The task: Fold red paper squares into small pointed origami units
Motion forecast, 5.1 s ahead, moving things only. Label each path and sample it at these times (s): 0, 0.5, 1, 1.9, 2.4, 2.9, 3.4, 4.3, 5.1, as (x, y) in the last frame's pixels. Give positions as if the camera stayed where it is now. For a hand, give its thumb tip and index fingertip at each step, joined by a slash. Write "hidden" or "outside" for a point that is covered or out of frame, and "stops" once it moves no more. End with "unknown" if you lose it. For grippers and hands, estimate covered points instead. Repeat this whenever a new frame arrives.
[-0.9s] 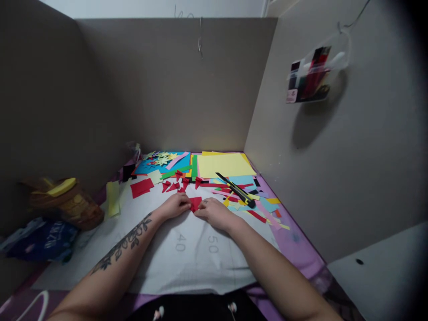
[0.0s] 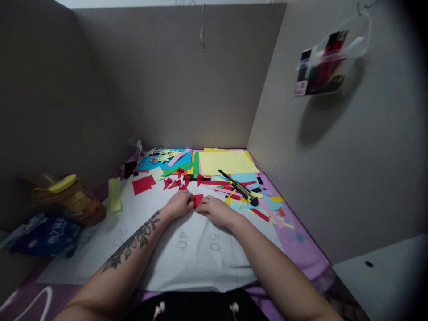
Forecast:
small red origami paper: (198, 201) (197, 200) (195, 200) (196, 201) (196, 202) (204, 197) (207, 193) (192, 200) (193, 203)
left hand: (191, 202)/(192, 204) (190, 202)/(192, 199) (188, 202)/(192, 199) (187, 201)/(192, 200) (187, 193)/(190, 192) (195, 198)/(194, 202) (192, 199)/(192, 203) (186, 202)/(188, 205) (185, 218)/(198, 218)
right hand: (202, 212)/(196, 214) (202, 212)/(195, 213) (198, 212)/(193, 211) (208, 209)/(202, 212) (202, 204)/(199, 206) (203, 198)/(203, 186) (208, 193)/(206, 185) (196, 205)/(193, 208) (199, 201)/(199, 204)

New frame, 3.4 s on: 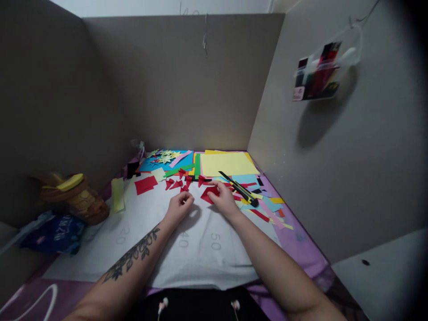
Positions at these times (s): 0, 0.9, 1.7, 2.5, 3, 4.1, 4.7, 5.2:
small red origami paper: (209, 193) (194, 200) (194, 203) stops
left hand: (194, 199)/(193, 203) (188, 202)/(189, 205) (187, 217)/(199, 218) (191, 216)/(200, 213) (193, 216)/(201, 214) (192, 220)/(199, 217) (186, 212)/(192, 209) (192, 206)/(196, 203)
right hand: (209, 193)/(208, 185) (197, 206)/(194, 208) (200, 201)/(200, 205) (199, 200)/(200, 204) (199, 201)/(200, 203) (203, 208)/(196, 211) stops

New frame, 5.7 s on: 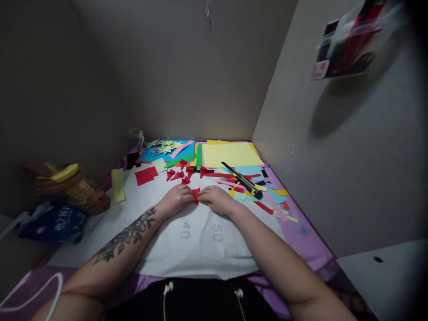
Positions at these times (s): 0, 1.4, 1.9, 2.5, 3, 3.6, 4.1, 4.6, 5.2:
left hand: (194, 200)/(196, 201) (195, 195)/(194, 197) (195, 195)/(193, 196) (191, 190)/(189, 188) (191, 195)/(193, 194) (193, 190)/(192, 192) (197, 193)/(195, 186) (195, 195)/(194, 195) (196, 191)/(194, 186)
right hand: (201, 201)/(196, 203) (203, 205)/(197, 209) (202, 207)/(198, 211) (203, 210)/(198, 214) (203, 211)/(197, 214) (203, 191)/(203, 195) (202, 193)/(203, 197) (203, 194)/(199, 193) (203, 191)/(205, 192)

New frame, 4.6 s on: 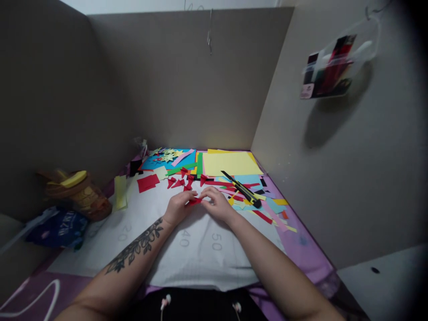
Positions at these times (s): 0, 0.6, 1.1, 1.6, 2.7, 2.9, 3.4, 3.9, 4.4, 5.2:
small red origami paper: (195, 201) (196, 195) (193, 198) (192, 196) (188, 195) (191, 197) (202, 192) (203, 198) (204, 194) (203, 193)
left hand: (195, 202)/(195, 203) (197, 198)/(195, 193) (200, 202)/(196, 193) (198, 198)/(191, 192) (194, 194)/(186, 189) (198, 198)/(192, 188) (199, 199)/(193, 188) (196, 195)/(197, 198) (196, 195)/(194, 196) (198, 199)/(192, 198)
right hand: (203, 201)/(199, 200) (203, 199)/(205, 199) (203, 201)/(206, 197) (205, 200)/(201, 199) (206, 196)/(207, 194) (202, 200)/(199, 196) stops

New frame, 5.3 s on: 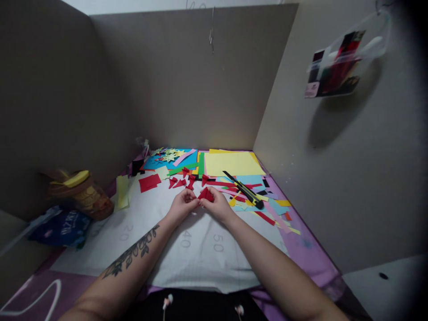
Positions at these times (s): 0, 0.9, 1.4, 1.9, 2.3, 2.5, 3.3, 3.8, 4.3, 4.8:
right hand: (202, 200)/(202, 196) (204, 197)/(205, 190) (204, 199)/(204, 189) (204, 200)/(205, 187) (204, 198)/(206, 187) (203, 198)/(206, 187) (205, 198)/(208, 188) (204, 198)/(208, 189) (205, 194)/(209, 184) (202, 198)/(203, 190)

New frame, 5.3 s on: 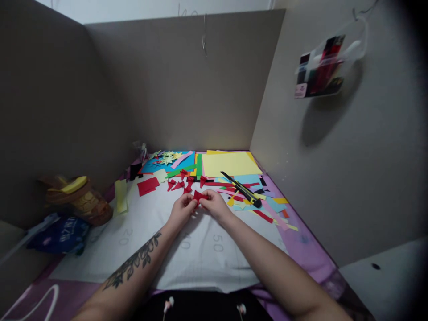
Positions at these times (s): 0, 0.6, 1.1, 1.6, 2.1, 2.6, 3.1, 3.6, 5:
left hand: (198, 201)/(196, 203) (193, 202)/(194, 201) (197, 205)/(190, 201) (197, 202)/(189, 201) (193, 199)/(190, 194) (193, 201)/(196, 196) (193, 201)/(194, 198) (200, 207)/(202, 202) (194, 203)/(197, 202)
right hand: (199, 201)/(200, 199) (204, 201)/(203, 198) (208, 198)/(206, 201) (203, 200)/(202, 204) (206, 201)/(200, 192) (206, 200)/(198, 192) (208, 200)/(199, 193) (205, 200)/(201, 200) (201, 198)/(204, 199)

